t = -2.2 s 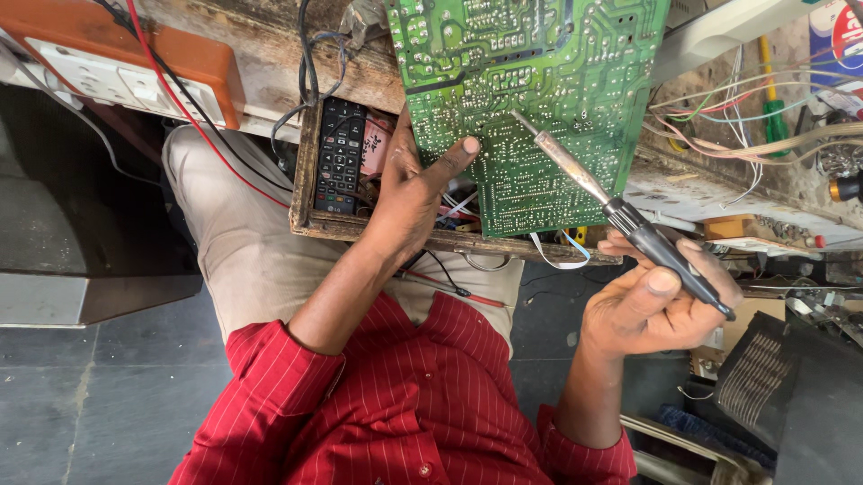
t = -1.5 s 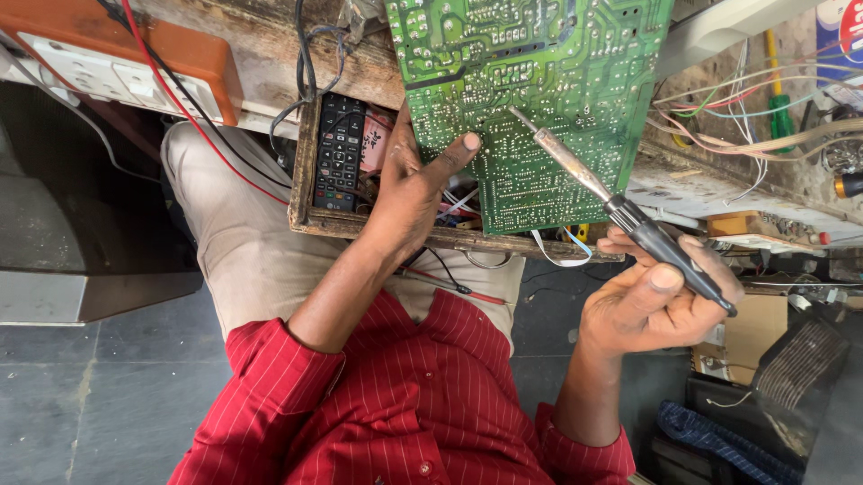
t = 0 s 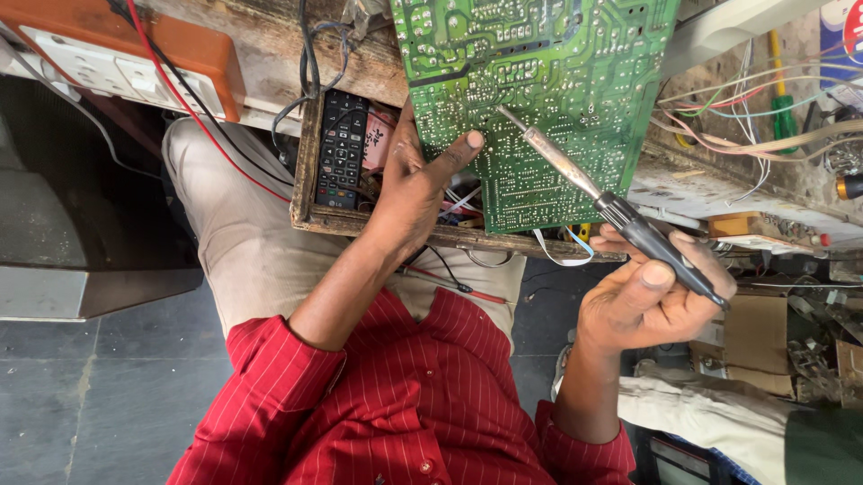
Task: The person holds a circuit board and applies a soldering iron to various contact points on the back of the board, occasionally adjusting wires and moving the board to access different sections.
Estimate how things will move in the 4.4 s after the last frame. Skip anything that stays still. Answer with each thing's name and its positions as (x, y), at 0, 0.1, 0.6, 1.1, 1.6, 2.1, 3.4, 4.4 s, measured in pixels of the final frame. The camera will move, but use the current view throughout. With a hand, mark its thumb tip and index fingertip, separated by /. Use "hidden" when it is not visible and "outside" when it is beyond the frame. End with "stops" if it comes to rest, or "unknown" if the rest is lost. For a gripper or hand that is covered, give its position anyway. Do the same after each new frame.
black-handled soldering iron: (614, 207) (612, 207) (610, 206) (610, 207) (608, 212) (612, 210) (616, 220) (647, 178)
right hand: (665, 265)/(687, 243) (665, 264)/(685, 242) (662, 262)/(685, 239) (664, 264)/(686, 239) (663, 266)/(687, 244) (662, 268)/(689, 244) (660, 278)/(688, 254) (697, 236)/(702, 217)

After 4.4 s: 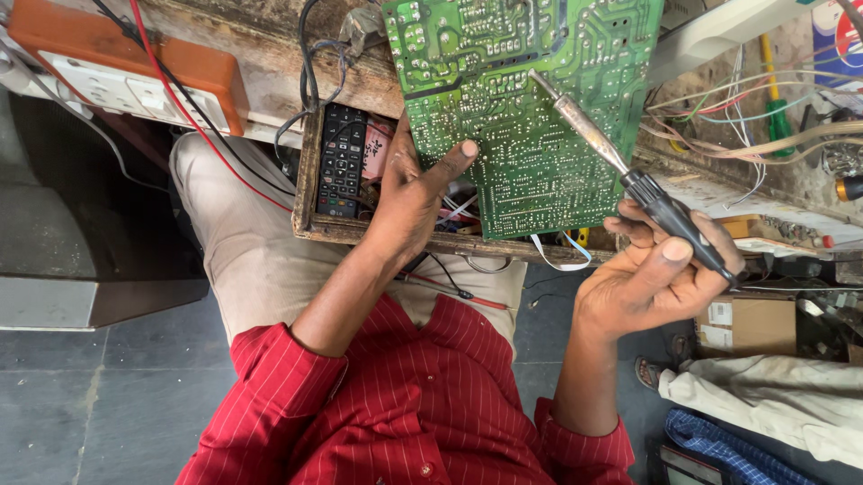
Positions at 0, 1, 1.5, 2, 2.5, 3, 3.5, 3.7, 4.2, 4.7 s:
black-handled soldering iron: (636, 183) (657, 178) (638, 184) (633, 184) (622, 191) (596, 207) (599, 204) (600, 204) (598, 205) (631, 213)
right hand: (686, 240)/(692, 221) (707, 239)/(722, 216) (688, 241)/(699, 222) (678, 242)/(703, 220) (660, 254)/(689, 233) (614, 275)/(655, 255) (619, 275)/(660, 252) (623, 272)/(663, 248) (622, 274)/(661, 252) (656, 283)/(691, 263)

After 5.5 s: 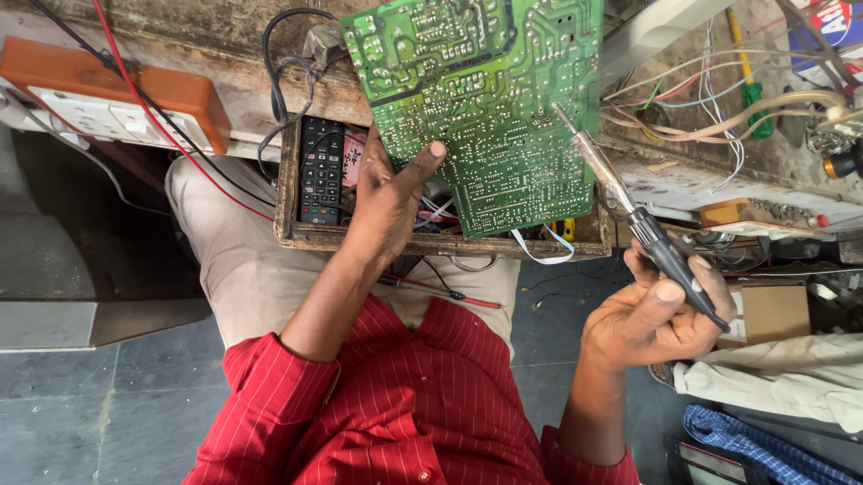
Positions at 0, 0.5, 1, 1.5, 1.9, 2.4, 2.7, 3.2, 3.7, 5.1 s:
black-handled soldering iron: (641, 221) (655, 221) (641, 202) (639, 193) (633, 192) (625, 195) (624, 196) (624, 199) (628, 196) (618, 191)
right hand: (678, 281)/(700, 260) (693, 280)/(714, 262) (682, 256)/(699, 237) (680, 246)/(695, 224) (671, 244)/(686, 223) (661, 244)/(676, 225) (657, 247)/(675, 230) (658, 250)/(675, 233) (666, 247)/(681, 229) (658, 243)/(674, 222)

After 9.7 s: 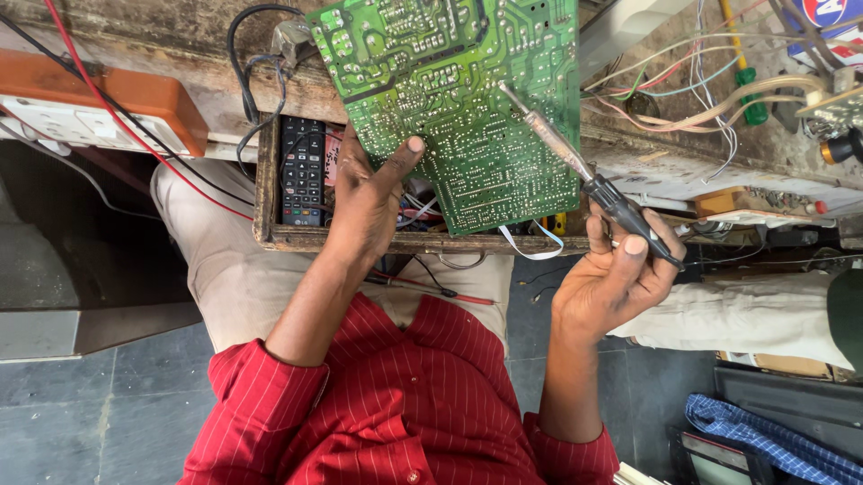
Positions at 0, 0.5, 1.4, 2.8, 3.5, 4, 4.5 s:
black-handled soldering iron: (599, 187) (600, 186) (622, 189) (632, 112) (628, 117) (622, 122) (613, 126)
right hand: (636, 237)/(650, 218) (638, 235)/(654, 216) (662, 241)/(677, 220) (666, 170)/(685, 152) (662, 175)/(682, 159) (657, 182)/(683, 166) (635, 193)/(677, 176)

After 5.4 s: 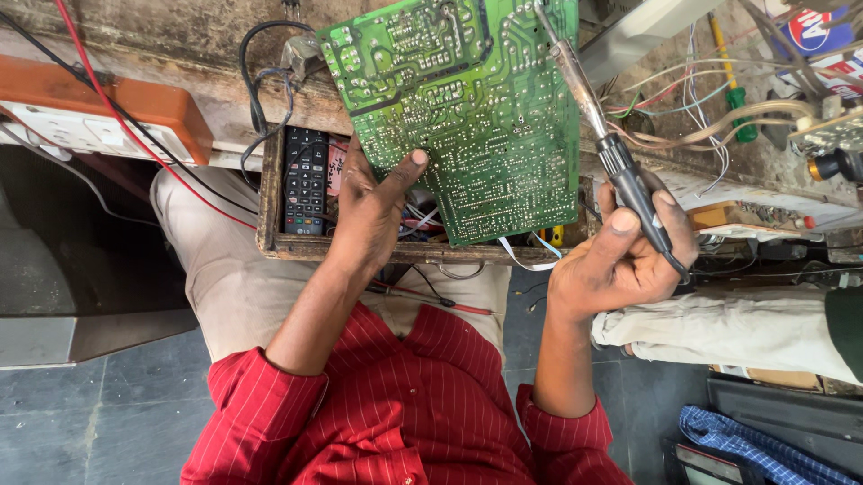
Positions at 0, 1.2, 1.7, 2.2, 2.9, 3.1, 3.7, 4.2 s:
black-handled soldering iron: (610, 147) (617, 141) (621, 141) (626, 136) (629, 146) (637, 151) (629, 170) (616, 167)
right hand: (630, 212)/(672, 198) (638, 204)/(672, 191) (650, 203)/(674, 187) (654, 200)/(669, 178) (659, 207)/(674, 189) (665, 214)/(682, 194) (663, 228)/(677, 211) (647, 221)/(660, 205)

